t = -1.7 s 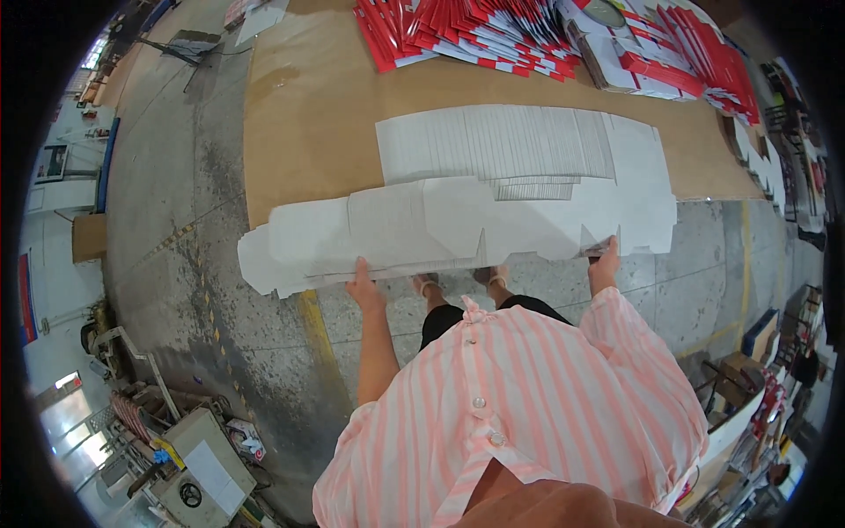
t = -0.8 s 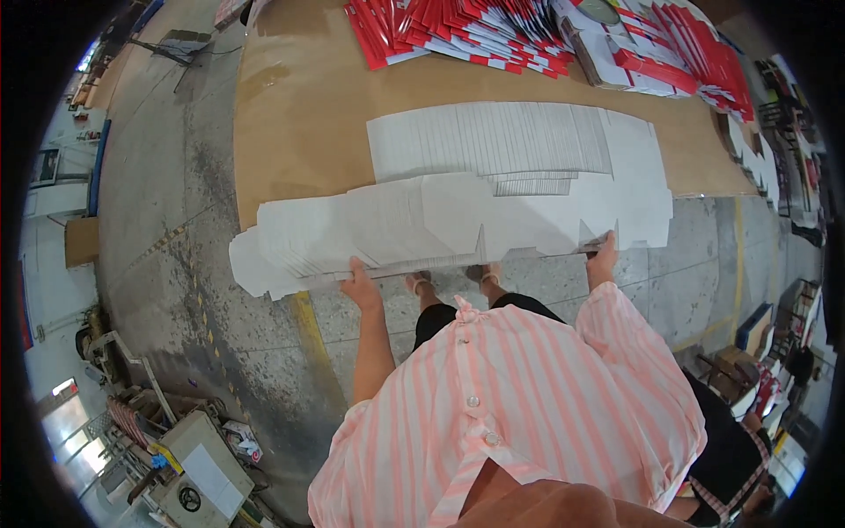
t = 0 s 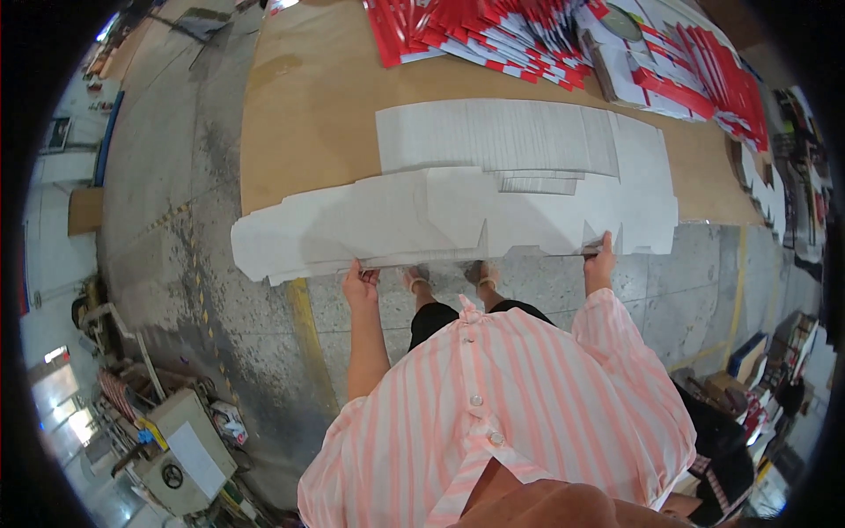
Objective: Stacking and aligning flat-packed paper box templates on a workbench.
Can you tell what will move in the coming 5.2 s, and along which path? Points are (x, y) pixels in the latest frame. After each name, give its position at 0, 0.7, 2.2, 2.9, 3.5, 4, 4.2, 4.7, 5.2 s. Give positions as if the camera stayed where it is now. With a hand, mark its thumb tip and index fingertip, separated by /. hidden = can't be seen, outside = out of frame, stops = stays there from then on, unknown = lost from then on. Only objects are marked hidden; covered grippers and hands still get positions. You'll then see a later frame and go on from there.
stack of white-backed flat box templates: (425, 219) (405, 217) (424, 212) (425, 211) (421, 209) (441, 210) stops
left hand: (354, 261)/(358, 260) (334, 225)/(329, 223) (333, 226)/(337, 225) (350, 220)/(344, 225) (343, 222)/(343, 212) (360, 227)/(363, 219) (367, 228)/(362, 225) (349, 223)/(361, 226) (356, 225)/(359, 227)
right hand: (608, 234)/(601, 234) (572, 196)/(584, 180) (559, 199)/(572, 183) (564, 197)/(578, 180) (565, 199)/(579, 184) (561, 203)/(573, 185) stops

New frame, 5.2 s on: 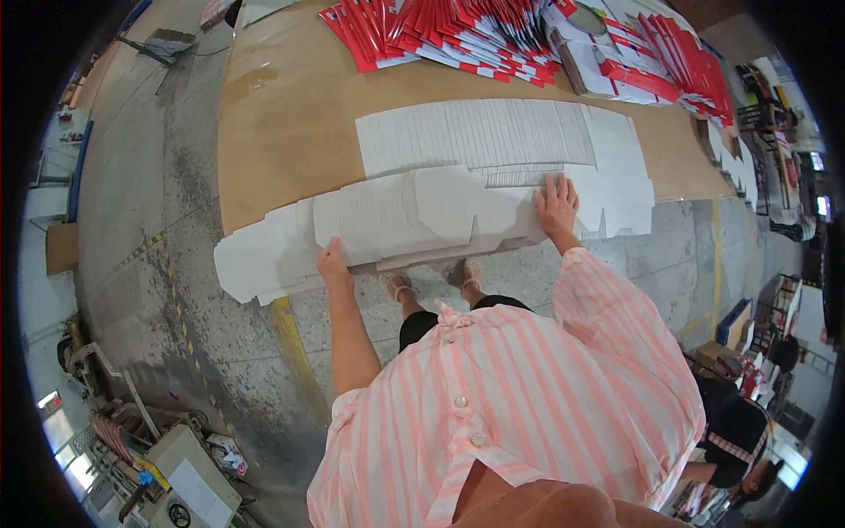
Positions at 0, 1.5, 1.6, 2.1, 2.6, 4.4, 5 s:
stack of white-backed flat box templates: (420, 216) (420, 210) (420, 211) (443, 211) (602, 126) (607, 133) (467, 189)
left hand: (337, 240)/(340, 242) (384, 239)/(376, 223) (362, 252)/(377, 226) (437, 242)/(430, 236) (594, 200)/(585, 172) (582, 204)/(569, 182) (486, 221)/(465, 218)
right hand: (536, 196)/(549, 177) (543, 194)/(547, 176) (543, 193)/(545, 174) (547, 195)/(549, 175) (575, 178)/(580, 156) (574, 187)/(576, 170) (599, 179)/(604, 159)

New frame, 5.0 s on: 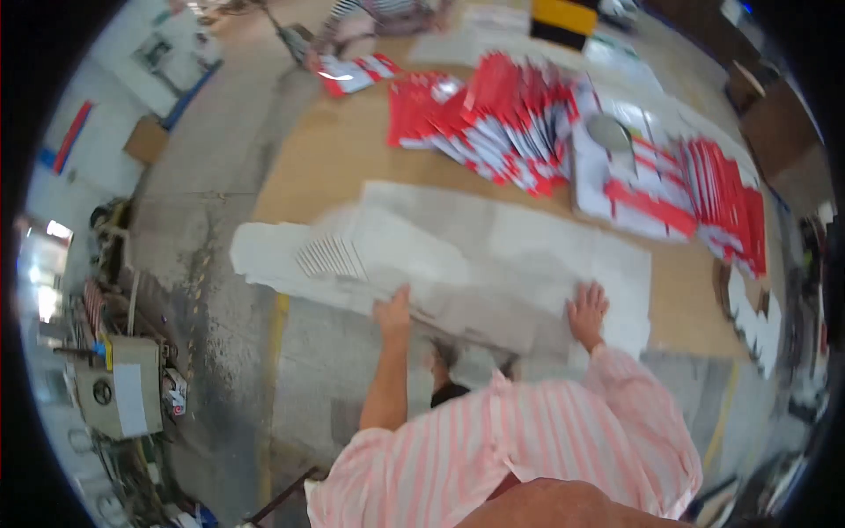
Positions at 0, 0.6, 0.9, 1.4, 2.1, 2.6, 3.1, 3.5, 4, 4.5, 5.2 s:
stack of white-backed flat box templates: (412, 267) (539, 257) (428, 285) (428, 292) (431, 295) (428, 287) (428, 290) (432, 290) (431, 284) (432, 287) (442, 286)
left hand: (414, 298)/(403, 291) (500, 320)/(495, 298) (386, 293)/(390, 284) (379, 296)/(382, 294) (374, 298)/(378, 295) (375, 299)/(372, 297) (374, 301)/(372, 297) (382, 298)/(381, 296) stops
right hand: (571, 306)/(584, 286) (558, 318)/(567, 298) unknown

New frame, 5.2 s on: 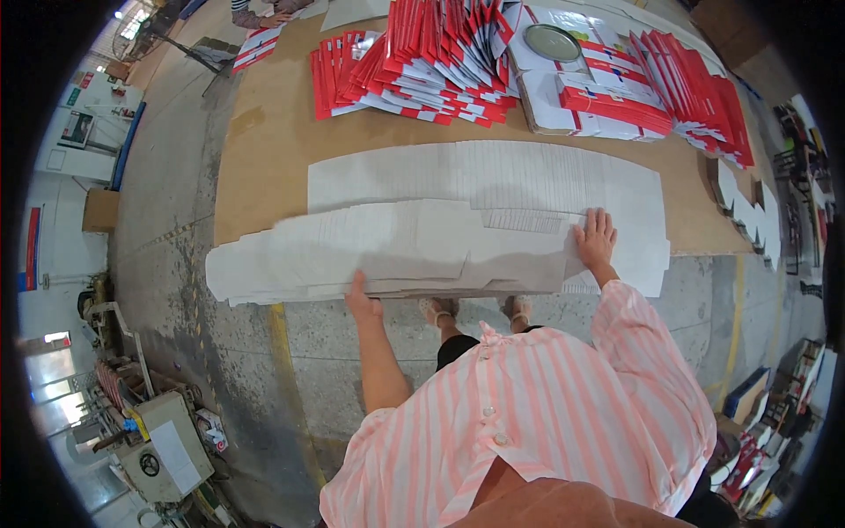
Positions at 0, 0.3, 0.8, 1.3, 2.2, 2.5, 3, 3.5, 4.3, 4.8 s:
stack of white-backed flat box templates: (416, 244) (418, 244) (418, 247) (407, 243) (431, 239) (440, 237) (471, 179) (557, 199) (465, 248) (455, 241)
left hand: (359, 273)/(356, 268) (361, 273)/(355, 267) (362, 271)/(361, 266) (367, 266)/(362, 262) (378, 269)/(369, 265) (406, 274)/(417, 257) (515, 253)/(495, 248) (555, 270)/(545, 241) (429, 266)/(424, 261) (439, 267)/(432, 262)
right hand: (577, 229)/(593, 210) (576, 228)/(592, 210) (576, 227)/(591, 209) (585, 226)/(600, 208) (581, 225)/(596, 207) (582, 227)/(598, 209) (586, 232)/(599, 211) (590, 235)/(602, 215) (594, 234)/(607, 213) unknown

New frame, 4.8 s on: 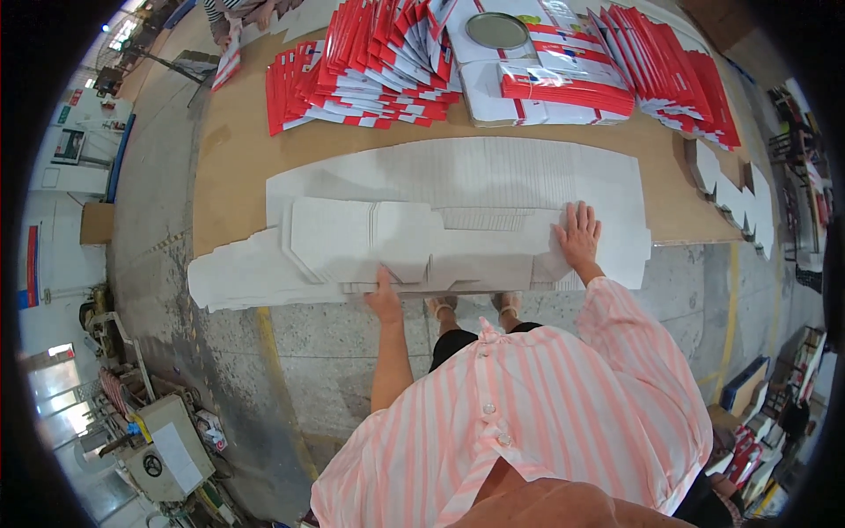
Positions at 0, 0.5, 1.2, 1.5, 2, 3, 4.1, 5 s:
left hand: (383, 270)/(377, 265) (383, 272)/(380, 266) (379, 268)/(380, 265) (376, 270)/(377, 266) (382, 267)/(379, 264) (325, 273)/(313, 275) (358, 262)/(354, 258) (351, 251)/(345, 248)

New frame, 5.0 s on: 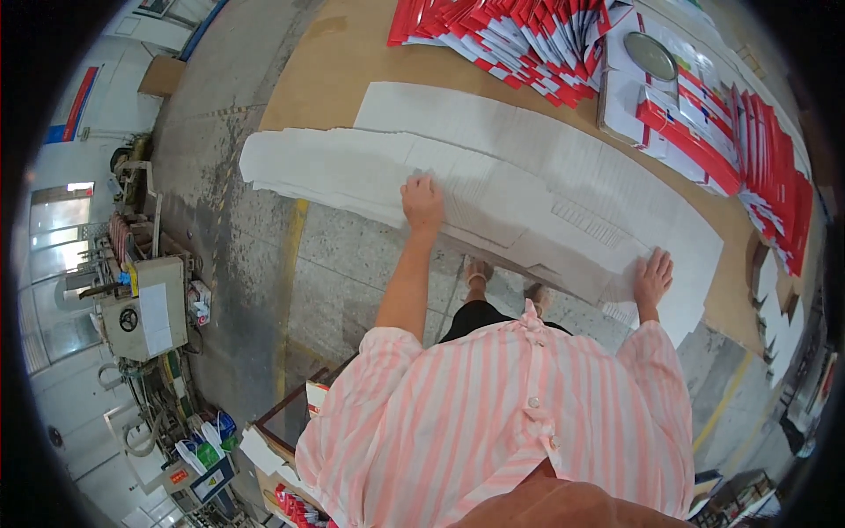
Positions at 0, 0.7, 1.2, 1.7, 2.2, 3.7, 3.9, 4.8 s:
stack of white-backed flat box templates: (482, 201) (511, 213) (512, 209) (521, 205) (520, 213) (528, 217) stops
left hand: (434, 185)/(429, 179) (430, 173)/(434, 172) (439, 178)/(443, 180) (451, 193)/(469, 188) (493, 225)/(486, 216) (486, 224)/(477, 216) (473, 214)/(474, 218) (477, 220)/(474, 222)

